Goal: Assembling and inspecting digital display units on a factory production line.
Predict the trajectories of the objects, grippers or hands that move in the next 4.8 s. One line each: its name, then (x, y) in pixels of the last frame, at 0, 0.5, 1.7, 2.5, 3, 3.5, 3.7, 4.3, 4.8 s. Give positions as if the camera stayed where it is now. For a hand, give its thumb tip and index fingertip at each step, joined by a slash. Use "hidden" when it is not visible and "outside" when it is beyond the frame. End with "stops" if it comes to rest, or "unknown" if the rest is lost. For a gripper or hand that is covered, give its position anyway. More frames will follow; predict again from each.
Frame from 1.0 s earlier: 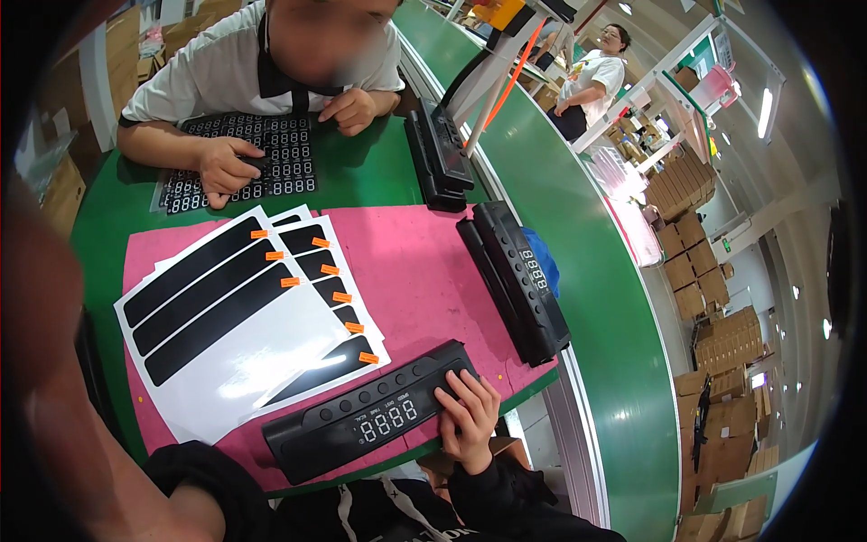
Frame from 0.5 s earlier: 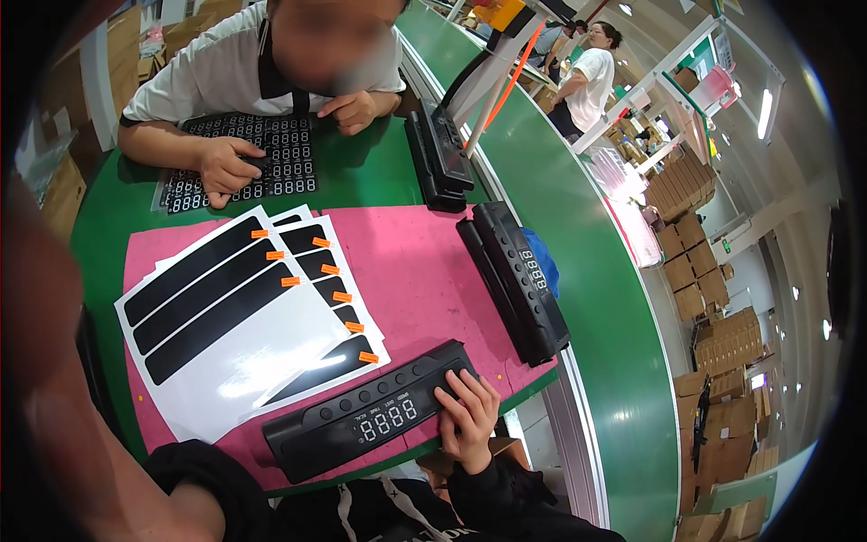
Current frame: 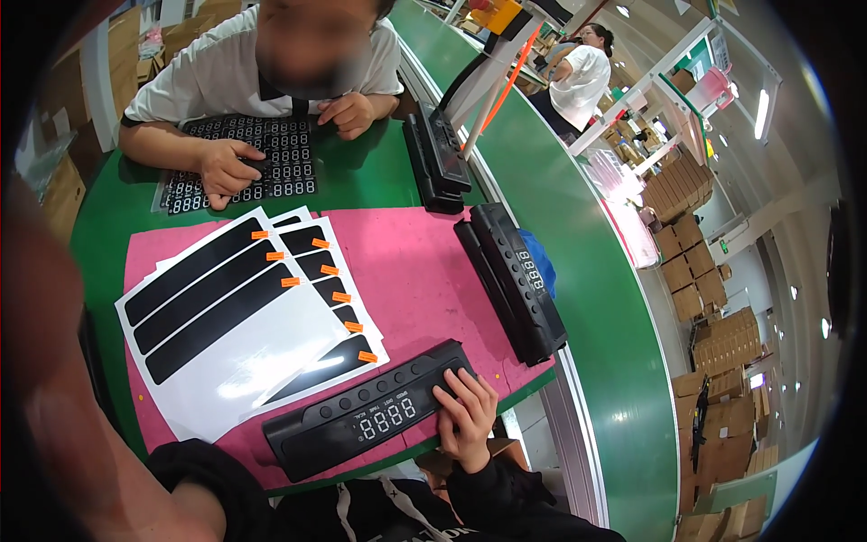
left hand: (384, 375)/(340, 220) (464, 440)/(448, 299) outside outside outside outside outside outside (609, 536)/(650, 524)

